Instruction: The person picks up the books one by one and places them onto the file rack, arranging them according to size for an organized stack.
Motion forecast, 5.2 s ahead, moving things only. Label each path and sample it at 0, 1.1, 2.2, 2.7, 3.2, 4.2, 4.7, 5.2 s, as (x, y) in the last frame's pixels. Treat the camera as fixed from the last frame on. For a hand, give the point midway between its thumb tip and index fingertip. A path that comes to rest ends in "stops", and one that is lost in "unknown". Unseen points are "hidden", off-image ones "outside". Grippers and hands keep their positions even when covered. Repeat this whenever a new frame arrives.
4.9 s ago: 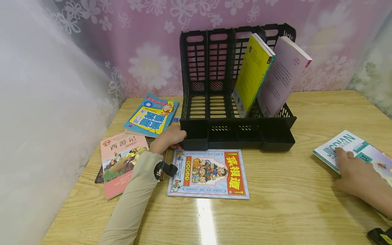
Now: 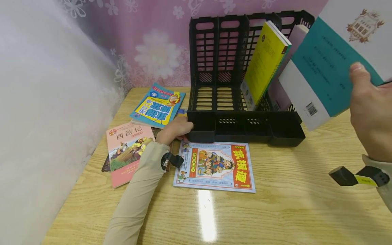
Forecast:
white and teal book: (340, 58) (322, 52) (313, 59) (308, 63) (304, 67) (297, 71) stops
right hand: (378, 55) (358, 37) (333, 51) (329, 55) (319, 63) (307, 68) (302, 89) (300, 108)

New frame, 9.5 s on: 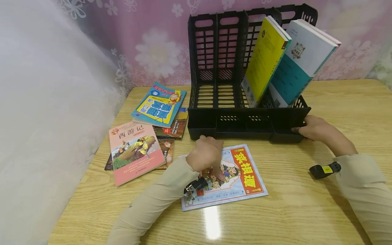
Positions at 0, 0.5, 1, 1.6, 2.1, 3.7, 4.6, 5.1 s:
pale blue cartoon book with red title banner: (224, 177) (227, 177) (228, 157) (234, 120) (209, 89) (227, 39) (237, 50) (238, 58)
left hand: (224, 162) (230, 158) (243, 138) (226, 112) (200, 88) (226, 43) (239, 55) (241, 64)

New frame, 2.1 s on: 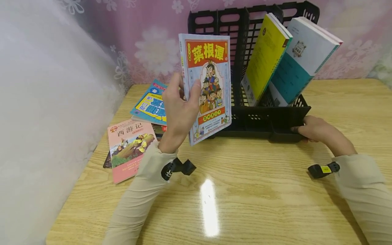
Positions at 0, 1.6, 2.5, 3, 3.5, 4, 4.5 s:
pale blue cartoon book with red title banner: (208, 87) (228, 36) (237, 48) (238, 56) stops
left hand: (199, 86) (226, 40) (239, 53) (241, 62) (242, 69) (247, 66) (245, 65)

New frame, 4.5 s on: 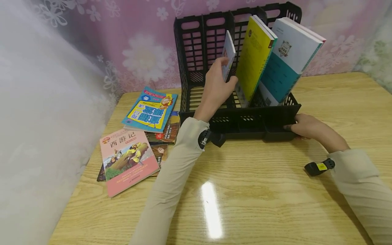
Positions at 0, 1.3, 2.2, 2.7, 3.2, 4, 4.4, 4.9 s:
bright blue and yellow book: (151, 110) (154, 111) (165, 102) (170, 90) (158, 85) (159, 84) (162, 82) (151, 54)
left hand: (233, 67) (147, 110) (160, 104) (181, 109) (157, 88) (152, 82) (167, 91) (161, 65)

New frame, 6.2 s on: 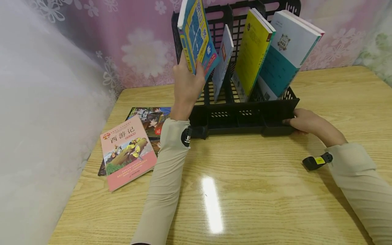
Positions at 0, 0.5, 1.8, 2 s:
bright blue and yellow book: (198, 39) (202, 43) (210, 53) (217, 60)
left hand: (202, 53) (205, 55) (217, 69) (220, 72)

